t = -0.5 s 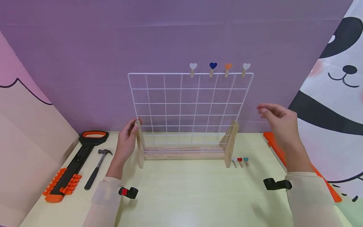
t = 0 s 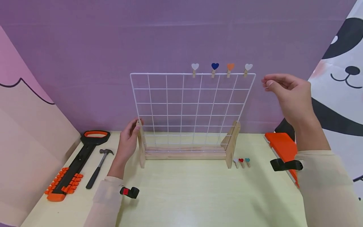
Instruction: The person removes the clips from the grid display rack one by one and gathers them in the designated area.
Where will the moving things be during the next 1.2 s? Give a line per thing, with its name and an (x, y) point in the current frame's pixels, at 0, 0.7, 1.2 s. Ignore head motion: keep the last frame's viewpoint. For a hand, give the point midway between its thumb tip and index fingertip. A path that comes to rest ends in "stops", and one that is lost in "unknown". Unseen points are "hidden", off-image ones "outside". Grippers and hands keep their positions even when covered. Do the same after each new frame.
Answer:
right hand: (269, 81) (258, 54) (229, 55)

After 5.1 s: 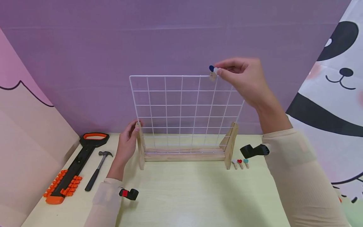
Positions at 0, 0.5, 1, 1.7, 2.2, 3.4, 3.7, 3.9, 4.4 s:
white heart clip: (215, 73) (225, 88) (231, 106) (242, 122) (250, 137) (256, 155) (255, 160) (252, 162) (252, 162)
right hand: (221, 73) (231, 87) (237, 103) (247, 120) (254, 134) (259, 150) (257, 154) (256, 156) (255, 158)

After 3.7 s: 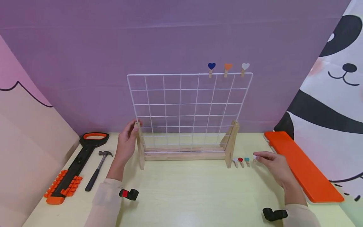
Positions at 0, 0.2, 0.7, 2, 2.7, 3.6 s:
right hand: (258, 153) (257, 155) (256, 156) (262, 140) (267, 92) (246, 57)

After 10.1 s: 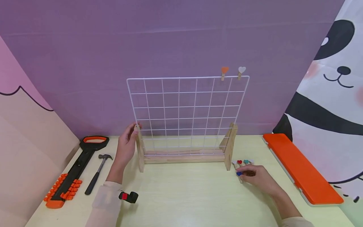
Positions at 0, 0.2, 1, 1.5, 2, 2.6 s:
right hand: (242, 172) (242, 171) (252, 144) (260, 114) (259, 82) (247, 65)

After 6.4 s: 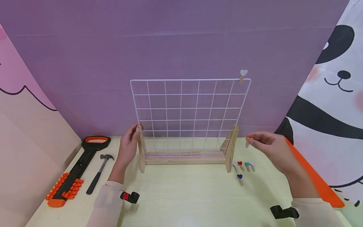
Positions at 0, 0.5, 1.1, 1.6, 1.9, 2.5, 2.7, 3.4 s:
orange heart clip: (248, 141) (245, 156) (249, 171) (247, 177) stops
right hand: (252, 139) (249, 153) (252, 166) (249, 173) (249, 174) (249, 173) (249, 173) (252, 173)

